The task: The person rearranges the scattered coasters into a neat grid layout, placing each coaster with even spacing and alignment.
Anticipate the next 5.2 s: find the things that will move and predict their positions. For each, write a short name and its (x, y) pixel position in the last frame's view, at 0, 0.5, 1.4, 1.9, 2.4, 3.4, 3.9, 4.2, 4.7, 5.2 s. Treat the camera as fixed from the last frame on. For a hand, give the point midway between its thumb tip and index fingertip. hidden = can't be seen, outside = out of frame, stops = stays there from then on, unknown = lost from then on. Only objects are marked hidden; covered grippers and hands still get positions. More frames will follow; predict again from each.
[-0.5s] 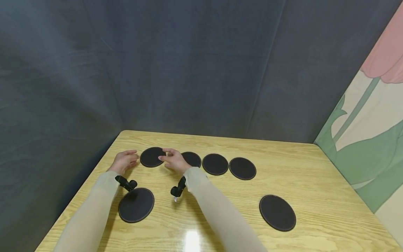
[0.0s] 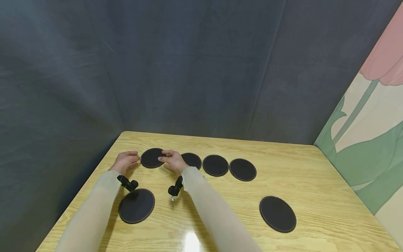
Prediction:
round black coaster: (153, 158) (153, 158) (152, 158) (153, 155) (156, 153) (171, 157) (175, 168) (178, 173) (182, 180) (183, 184)
left hand: (143, 155) (145, 155) (145, 154) (144, 152) (147, 150) (162, 155) (167, 165) (169, 171) (174, 178) (175, 182)
right hand: (164, 155) (163, 155) (165, 155) (169, 154) (173, 151) (188, 157) (192, 167) (194, 173) (198, 180) (199, 185)

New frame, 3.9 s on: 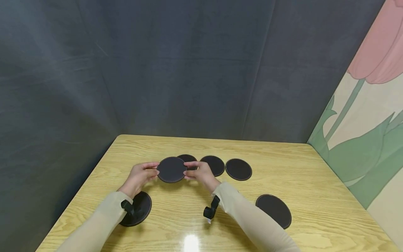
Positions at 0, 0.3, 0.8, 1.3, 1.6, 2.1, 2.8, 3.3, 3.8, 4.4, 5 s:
round black coaster: (171, 169) (174, 175) (179, 181) (180, 186) (180, 187) stops
left hand: (163, 167) (166, 173) (171, 180) (172, 184) (172, 185) (172, 186) (173, 187) (173, 187) (173, 187) (172, 182) (187, 165)
right hand: (188, 168) (191, 174) (195, 181) (196, 185) (196, 187) (195, 189) (195, 190) (195, 190) (195, 190) (198, 187) (209, 171)

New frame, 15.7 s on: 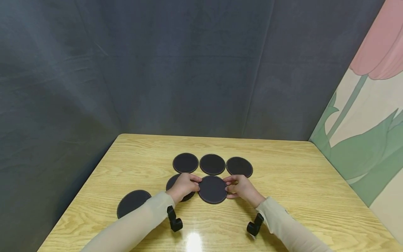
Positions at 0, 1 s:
left hand: (205, 185) (195, 173)
right hand: (229, 186) (217, 174)

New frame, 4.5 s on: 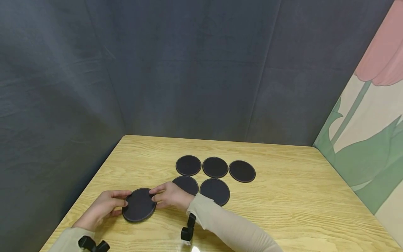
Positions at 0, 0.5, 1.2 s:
round black coaster: (139, 205) (144, 197) (156, 187)
left hand: (134, 198) (138, 190) (150, 178)
right hand: (155, 197) (162, 192) (175, 181)

